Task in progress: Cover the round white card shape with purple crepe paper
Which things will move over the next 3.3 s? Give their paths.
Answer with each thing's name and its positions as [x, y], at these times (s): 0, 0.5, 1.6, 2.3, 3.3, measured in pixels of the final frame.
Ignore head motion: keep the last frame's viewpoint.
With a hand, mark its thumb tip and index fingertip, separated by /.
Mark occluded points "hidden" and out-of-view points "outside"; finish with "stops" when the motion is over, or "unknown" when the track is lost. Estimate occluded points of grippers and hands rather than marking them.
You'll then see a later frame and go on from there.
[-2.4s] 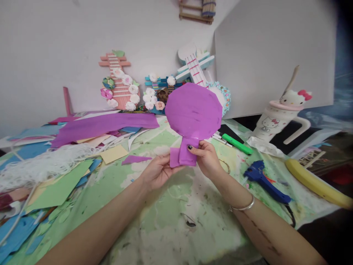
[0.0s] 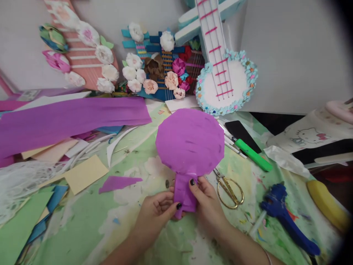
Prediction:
round card shape covered in purple crepe paper: [190, 147] [195, 144] [199, 197] [208, 196] [278, 177]
small purple crepe paper scrap: hidden [179, 216] [87, 209] stops
left hand: [184, 204]/[183, 203] [183, 209]/[178, 208] [158, 229]/[143, 199] outside/[134, 207] unknown
right hand: [189, 181]/[186, 178] [198, 180]/[199, 175] [276, 196]/[229, 191] [259, 203]/[256, 177] [325, 201]/[340, 186]

